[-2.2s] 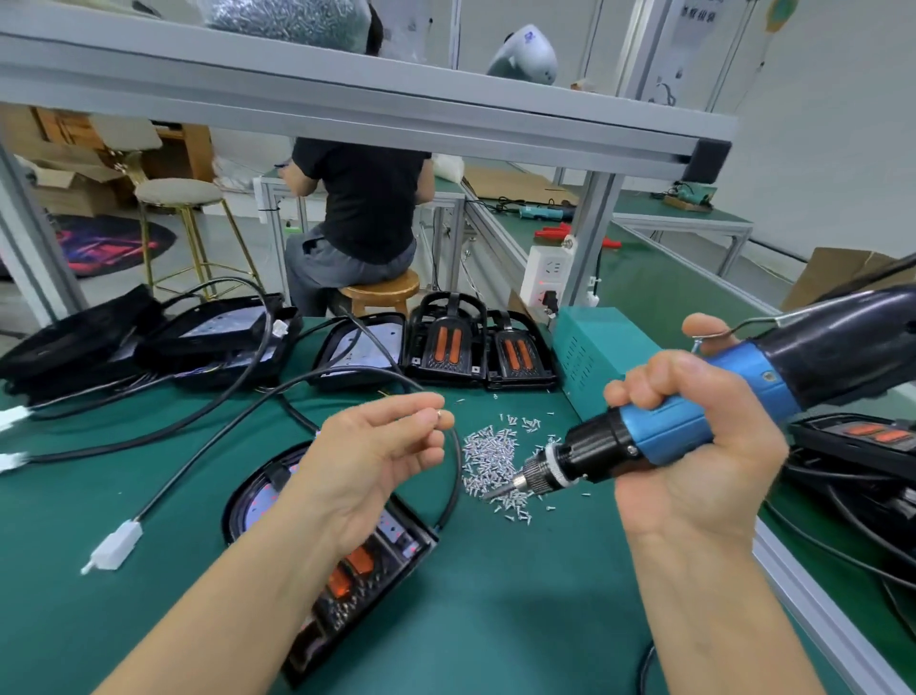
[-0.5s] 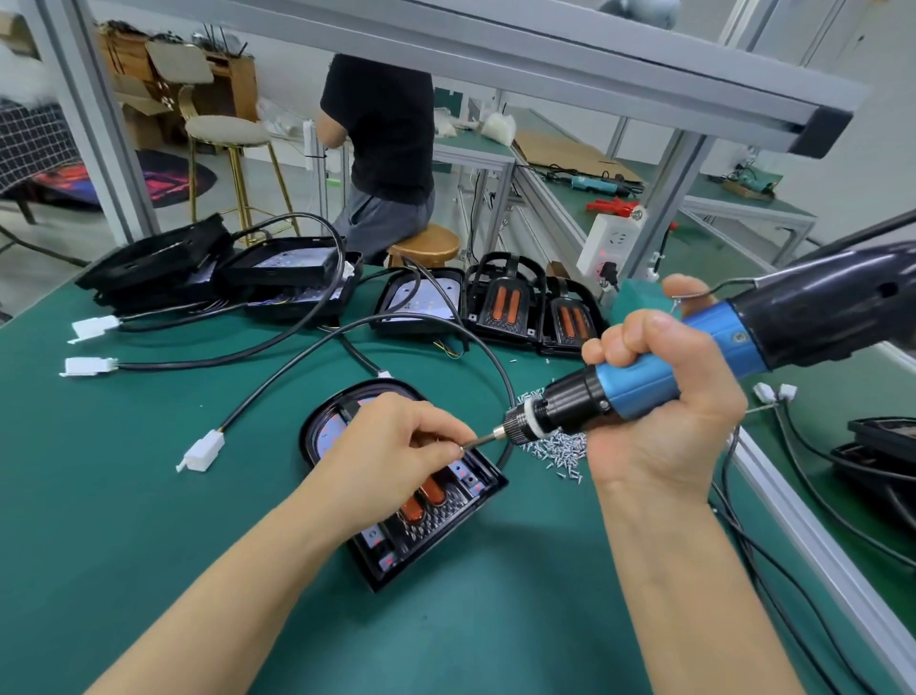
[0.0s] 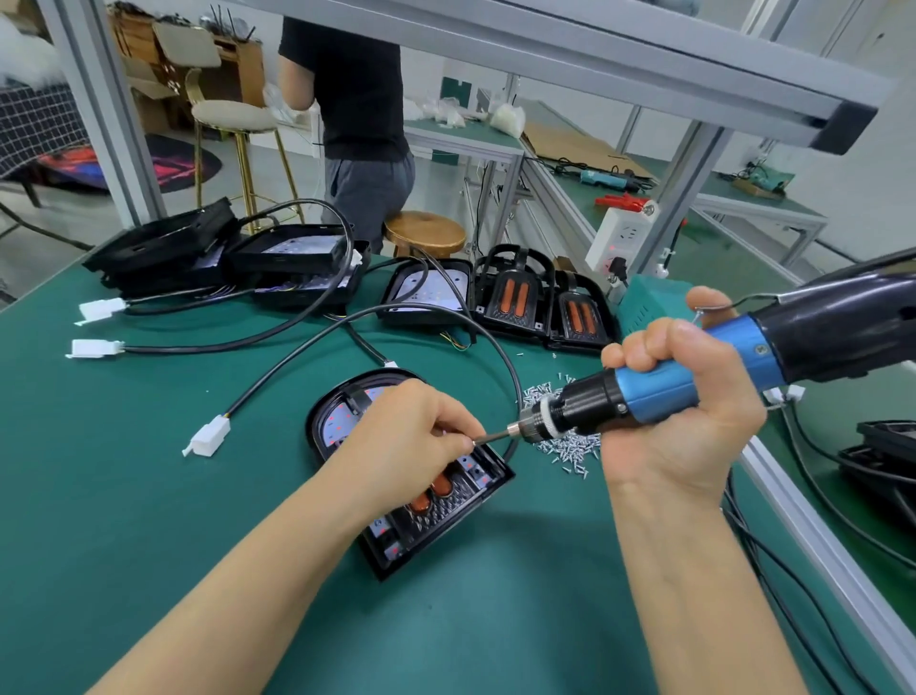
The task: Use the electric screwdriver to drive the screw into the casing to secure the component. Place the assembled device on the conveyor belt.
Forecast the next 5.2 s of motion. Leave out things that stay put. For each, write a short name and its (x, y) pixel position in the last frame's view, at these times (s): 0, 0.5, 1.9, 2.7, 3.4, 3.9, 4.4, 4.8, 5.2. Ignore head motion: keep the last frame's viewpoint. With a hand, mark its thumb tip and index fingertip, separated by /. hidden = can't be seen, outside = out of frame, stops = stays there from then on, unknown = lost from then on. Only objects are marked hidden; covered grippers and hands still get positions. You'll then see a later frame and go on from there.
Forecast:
blue and black electric screwdriver: (694, 373) (642, 354) (748, 289) (727, 437) (712, 476) (784, 499) stops
assembled black lamp with orange strips and cable: (408, 473) (408, 473) (408, 444) (424, 425) (450, 421) (480, 402) (561, 341) (683, 272) (680, 290)
left hand: (466, 437)/(489, 443) (471, 441)/(487, 455) (407, 439)/(377, 396) (415, 427)/(390, 368) (440, 430)/(417, 360) (472, 427)/(457, 351) (415, 333)/(404, 297) (303, 388)/(302, 337) (273, 359)/(283, 351)
right hand: (653, 335)/(681, 302) (579, 337)/(605, 297) (642, 255)/(668, 254) (668, 429)/(694, 438) (657, 451)/(712, 472) (555, 411)/(555, 375) (561, 395)/(560, 351) (686, 317)/(660, 286) (676, 336)/(648, 300)

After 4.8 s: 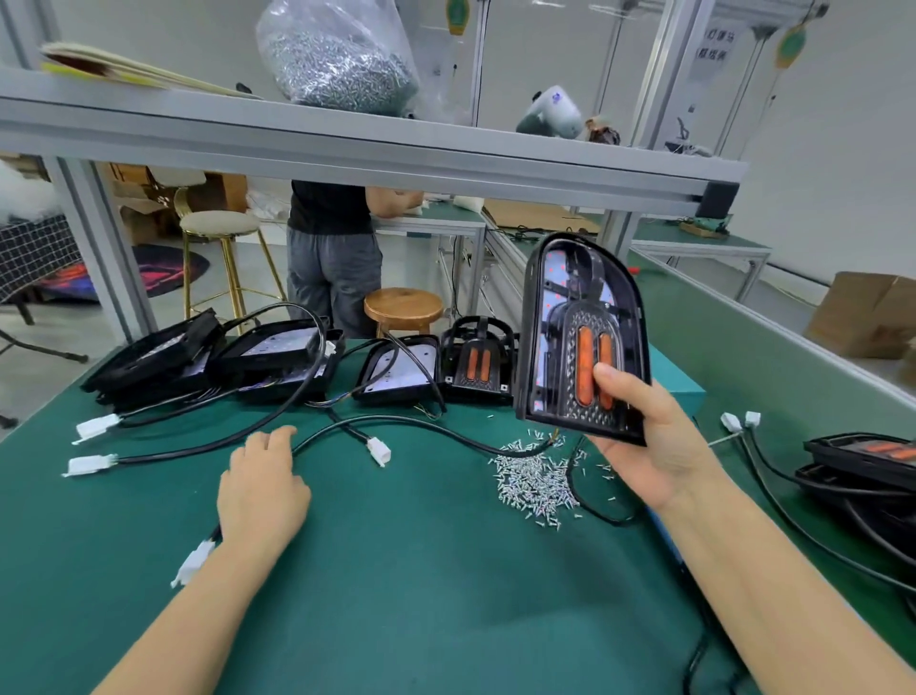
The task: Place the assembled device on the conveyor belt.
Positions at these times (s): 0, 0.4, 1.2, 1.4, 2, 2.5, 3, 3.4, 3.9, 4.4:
assembled black lamp with orange strips and cable: (584, 341) (592, 354) (547, 380) (544, 392) (599, 422) outside outside outside outside outside
left hand: (286, 476)/(283, 428) (257, 453)/(266, 443) (302, 389)/(309, 380) (330, 372)/(320, 363) (559, 371)/(577, 379) (841, 421)/(829, 397) outside outside outside outside
right hand: (594, 377)/(575, 352) (590, 394)/(572, 362) (542, 430)/(533, 395) (545, 430)/(524, 421) (575, 440)/(549, 430) (864, 398)/(840, 389) outside outside outside outside

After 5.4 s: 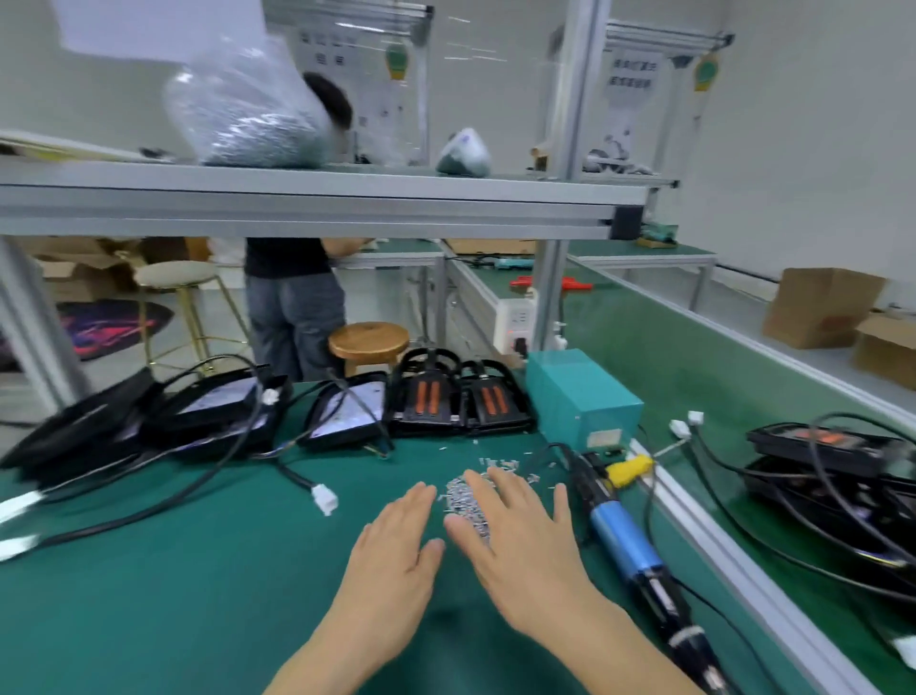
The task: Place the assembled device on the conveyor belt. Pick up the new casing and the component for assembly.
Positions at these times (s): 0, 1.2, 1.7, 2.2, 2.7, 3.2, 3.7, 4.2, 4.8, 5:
black casing with white LED board and cable: (83, 423) (83, 423) (75, 422) (72, 418) (244, 449) (366, 585) (374, 582) (372, 600) (377, 594) (375, 592)
black cover insert with orange strips: (426, 393) (426, 393) (426, 393) (426, 393) (426, 393) (426, 393) (426, 393) (426, 393) (429, 392) (433, 369)
left hand: (434, 525)/(427, 467) (100, 446)/(76, 414) (65, 435)/(90, 418) (76, 475)/(124, 458) (167, 533)/(163, 488) (171, 541)/(221, 500) (278, 525)/(292, 524) (324, 578)/(333, 527) (332, 572)/(341, 515) (330, 574)/(341, 517)
right hand: (451, 510)/(465, 461) (333, 586)/(350, 533) (106, 452)/(146, 418) (147, 420)/(164, 399) (310, 445)/(285, 422) (417, 561)/(390, 534) (437, 569)/(411, 551) (446, 426)/(454, 451) (477, 400)/(479, 398) (479, 382)/(479, 389)

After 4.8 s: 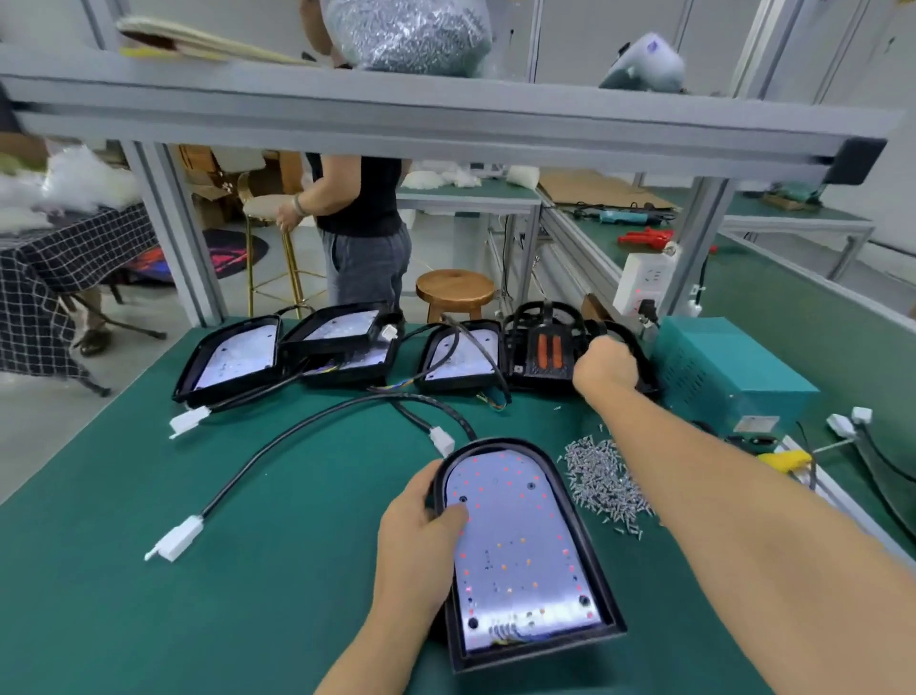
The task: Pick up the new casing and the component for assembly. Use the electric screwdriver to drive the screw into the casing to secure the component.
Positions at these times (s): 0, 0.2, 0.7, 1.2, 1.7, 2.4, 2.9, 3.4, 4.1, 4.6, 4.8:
blue and black electric screwdriver: (788, 539) (788, 539) (788, 539) (788, 539) (788, 539) (768, 528) (795, 518) (861, 486) (863, 454) (845, 426) (807, 447)
black casing with white LED board and cable: (521, 552) (519, 549) (520, 552) (523, 564) (525, 579) (496, 574) (516, 582) stops
black cover insert with orange strips: (548, 347) (559, 324) (592, 396) (544, 601) (547, 619) (516, 604) (590, 628) stops
left hand: (459, 516)/(471, 463) (457, 518)/(471, 464) (461, 505)/(469, 481) (451, 463)/(492, 470) (494, 507)/(495, 481) (415, 505)/(428, 478) (491, 452)/(509, 427) (595, 501)/(606, 500) (608, 504)/(644, 501) (594, 494)/(605, 493) (608, 464)/(605, 460)
right hand: (600, 362)/(600, 360) (607, 343)/(604, 351) (625, 429)/(615, 445) (600, 562)/(604, 577) (581, 553)/(569, 505) (735, 530)/(778, 507) (752, 521)/(784, 523) (782, 449)/(785, 415) (816, 392)/(859, 384) (804, 367)/(840, 365) (773, 396)/(779, 385)

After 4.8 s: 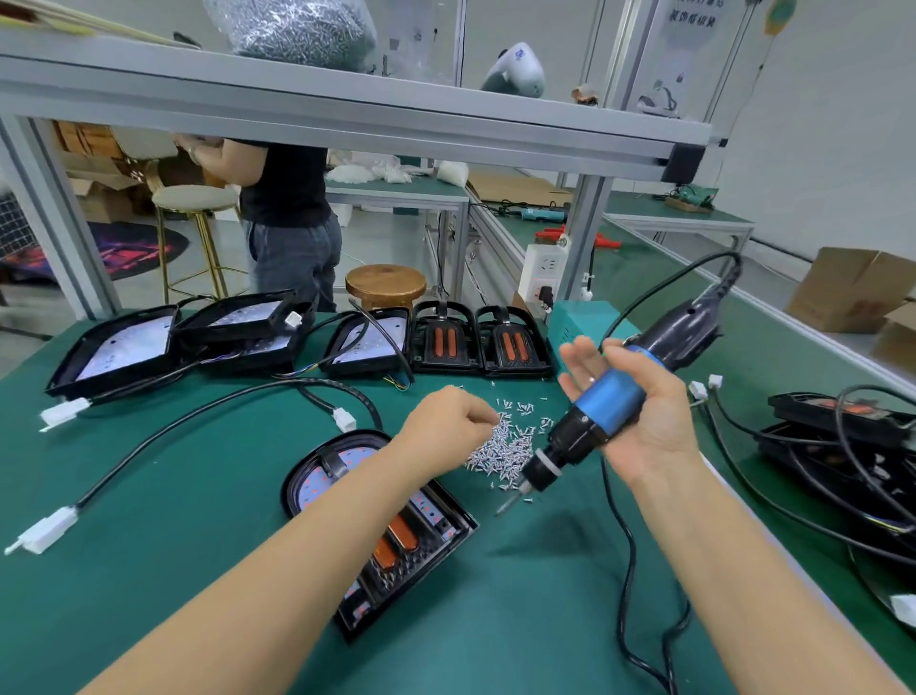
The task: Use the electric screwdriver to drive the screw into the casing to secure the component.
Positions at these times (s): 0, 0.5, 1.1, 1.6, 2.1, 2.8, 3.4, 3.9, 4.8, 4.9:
blue and black electric screwdriver: (618, 393) (572, 412) (573, 410) (539, 402) (532, 401) (556, 387) (564, 346) (541, 347) (534, 352) (535, 355)
small silver screw: hidden hidden (492, 373) (498, 365) (489, 365) (431, 382) (399, 426) (394, 432) stops
left hand: (488, 427)/(488, 426) (548, 406)/(558, 400) (490, 370)/(481, 347) (498, 368)/(484, 349) (491, 372)/(484, 353) (426, 386)/(433, 383) (392, 436)/(400, 423) (391, 447)/(399, 433) stops
right hand: (601, 355)/(609, 346) (548, 383)/(550, 369) (524, 388)/(545, 374) (493, 375)/(514, 360) (484, 376)/(507, 357) (530, 348)/(551, 340) (579, 290)/(591, 292) (554, 292)/(571, 292) (547, 301)/(564, 298) (546, 305)/(564, 300)

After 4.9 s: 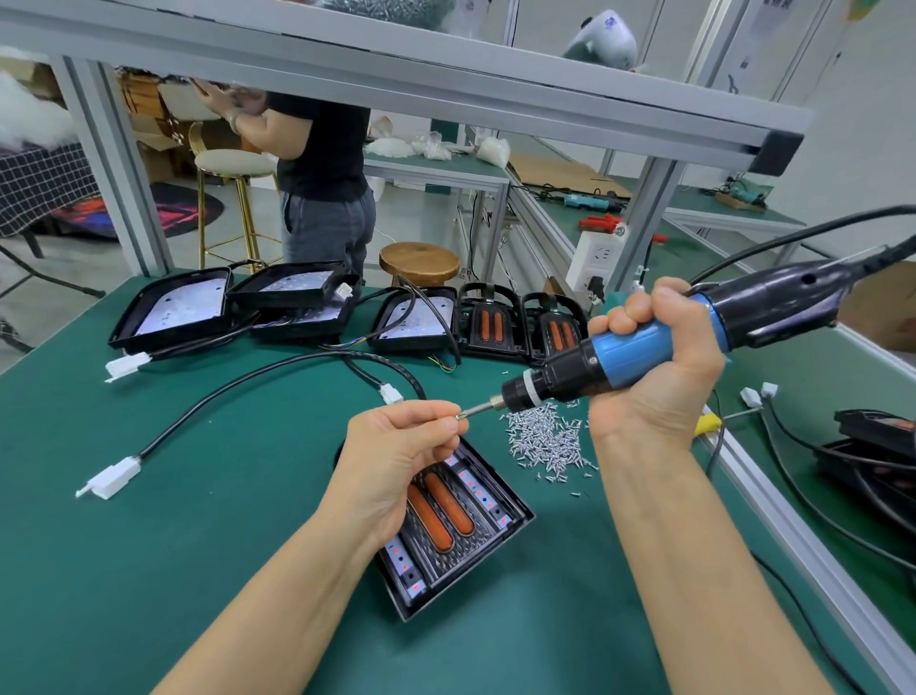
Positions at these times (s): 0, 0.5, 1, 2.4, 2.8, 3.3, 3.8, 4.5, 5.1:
blue and black electric screwdriver: (647, 348) (610, 344) (538, 355) (588, 335) (595, 335) (610, 337) (594, 339) (541, 359) (608, 350)
small silver screw: (459, 417) (444, 424) (408, 449) (434, 420) (439, 417) (432, 400) (438, 418) (415, 452) hidden
left hand: (454, 431)/(459, 418) (342, 417)/(335, 433) (384, 461)/(355, 438) (451, 430)/(457, 409) (435, 418)/(446, 411) (434, 406)/(445, 404) (369, 402)/(341, 389) (372, 463)/(360, 455) (373, 449)/(354, 428)
right hand: (639, 296)/(659, 292) (589, 301)/(614, 289) (518, 319)/(538, 305) (568, 292)/(591, 281) (582, 288)/(605, 276) (605, 289)/(620, 289) (578, 298)/(601, 284) (520, 320)/(540, 305) (588, 311)/(609, 292)

